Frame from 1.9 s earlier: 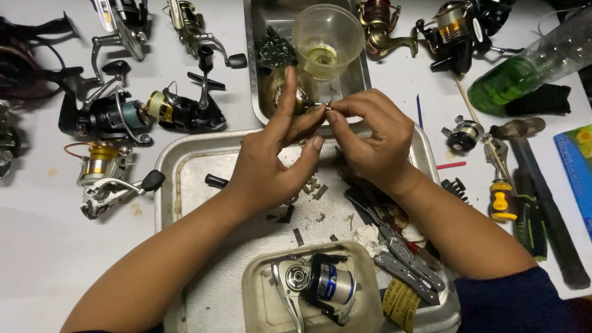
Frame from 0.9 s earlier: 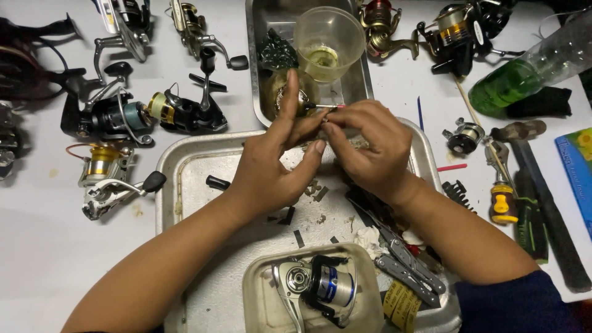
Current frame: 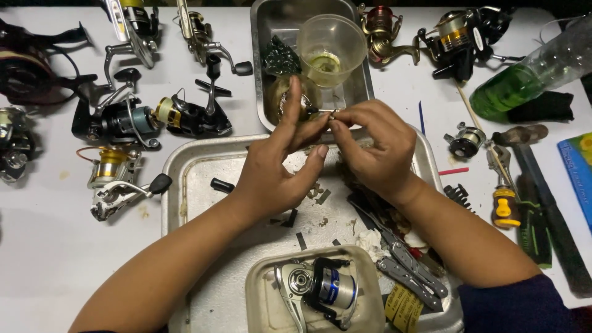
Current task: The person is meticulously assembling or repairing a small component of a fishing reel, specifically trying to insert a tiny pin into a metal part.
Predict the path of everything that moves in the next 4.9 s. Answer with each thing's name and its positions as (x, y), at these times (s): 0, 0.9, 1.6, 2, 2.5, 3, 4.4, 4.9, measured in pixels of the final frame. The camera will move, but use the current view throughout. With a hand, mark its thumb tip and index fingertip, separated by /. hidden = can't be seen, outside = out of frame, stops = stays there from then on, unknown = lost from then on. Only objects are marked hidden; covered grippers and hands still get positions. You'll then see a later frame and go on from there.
left hand: (324, 155)/(295, 86) (325, 156)/(295, 85) (325, 156)/(294, 84) (326, 155)/(296, 82) (325, 156)/(294, 84) (324, 157)/(294, 86) (326, 157)/(291, 84) (324, 155)/(284, 81)

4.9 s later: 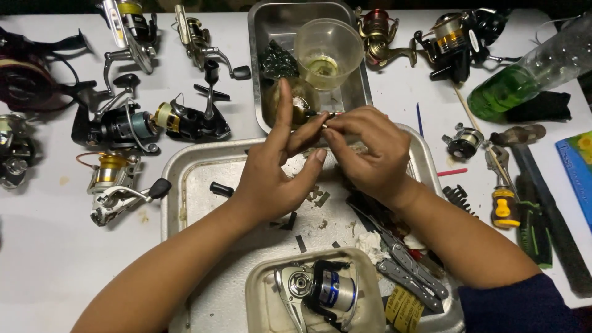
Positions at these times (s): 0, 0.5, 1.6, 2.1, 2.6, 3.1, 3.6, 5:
left hand: (322, 158)/(282, 86) (316, 139)/(272, 76) (309, 126)/(309, 115) (302, 124)/(304, 112) (309, 131)/(307, 103) (305, 129)/(307, 101) (310, 140)/(316, 114) (312, 130)/(323, 116)
right hand: (325, 132)/(328, 126) (329, 123)/(325, 119) (339, 118)/(334, 117) (334, 126)/(334, 116) (316, 129)/(315, 122) (320, 126)/(316, 121) (324, 127)/(322, 126) (331, 123)/(330, 116)

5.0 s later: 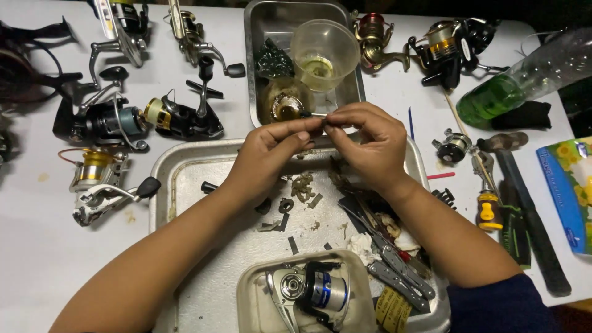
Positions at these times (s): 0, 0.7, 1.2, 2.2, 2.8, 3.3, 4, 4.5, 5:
small shiny metal ring: (325, 123) (323, 120) (328, 119) (318, 136) (320, 134) (325, 127) (314, 127) (318, 125) (322, 125)
left hand: (308, 133)/(319, 119) (309, 144)/(318, 115) (311, 146)/(321, 119) (311, 136)/(317, 133) (318, 143)/(318, 130) (311, 137)/(313, 124) (315, 142)/(315, 118) (308, 139)/(316, 121) (313, 140)/(324, 117)
right hand: (326, 126)/(326, 119) (321, 123)/(323, 112) (328, 117)/(328, 112) (320, 139)/(322, 136) (321, 132)/(323, 129) (322, 128)/(327, 124) (317, 127)/(317, 124) (321, 124)/(321, 119) (326, 127)/(326, 121)

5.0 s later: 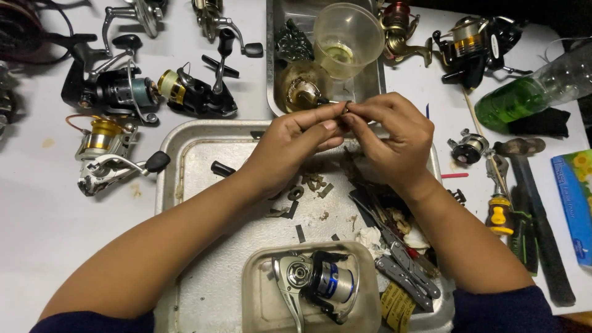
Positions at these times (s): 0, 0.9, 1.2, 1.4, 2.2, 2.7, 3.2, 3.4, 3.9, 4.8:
small shiny metal ring: (345, 110) (346, 110) (346, 110) (346, 110) (346, 110) (348, 111) (353, 103) (354, 103) (349, 110) (349, 111)

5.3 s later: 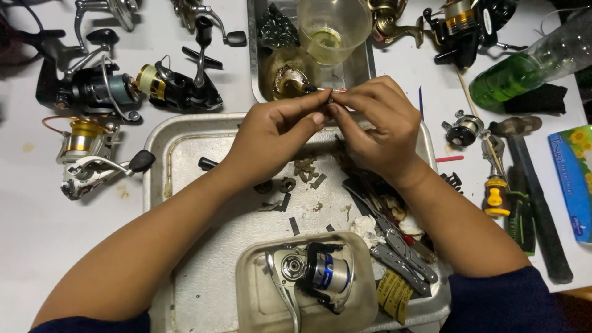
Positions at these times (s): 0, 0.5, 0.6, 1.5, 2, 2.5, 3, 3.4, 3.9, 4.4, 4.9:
small shiny metal ring: (330, 98) (332, 99) (332, 99) (341, 92) (337, 95) (333, 100) (333, 100) (341, 92) (340, 96) (339, 93) (340, 91)
left hand: (322, 119)/(330, 91) (325, 121)/(328, 94) (328, 123)/(330, 94) (330, 128)/(336, 93) (327, 126)/(332, 92) (331, 131)/(333, 84) (332, 145)/(333, 88) stops
right hand: (332, 102)/(332, 97) (331, 101)/(334, 95) (331, 100)/(335, 95) (342, 92)/(347, 88) (339, 98)/(341, 94) (337, 104)/(339, 99) (338, 106)/(341, 100) (343, 96)/(345, 93) (341, 99)/(345, 92) (346, 100)/(345, 97) (343, 97)/(351, 93)

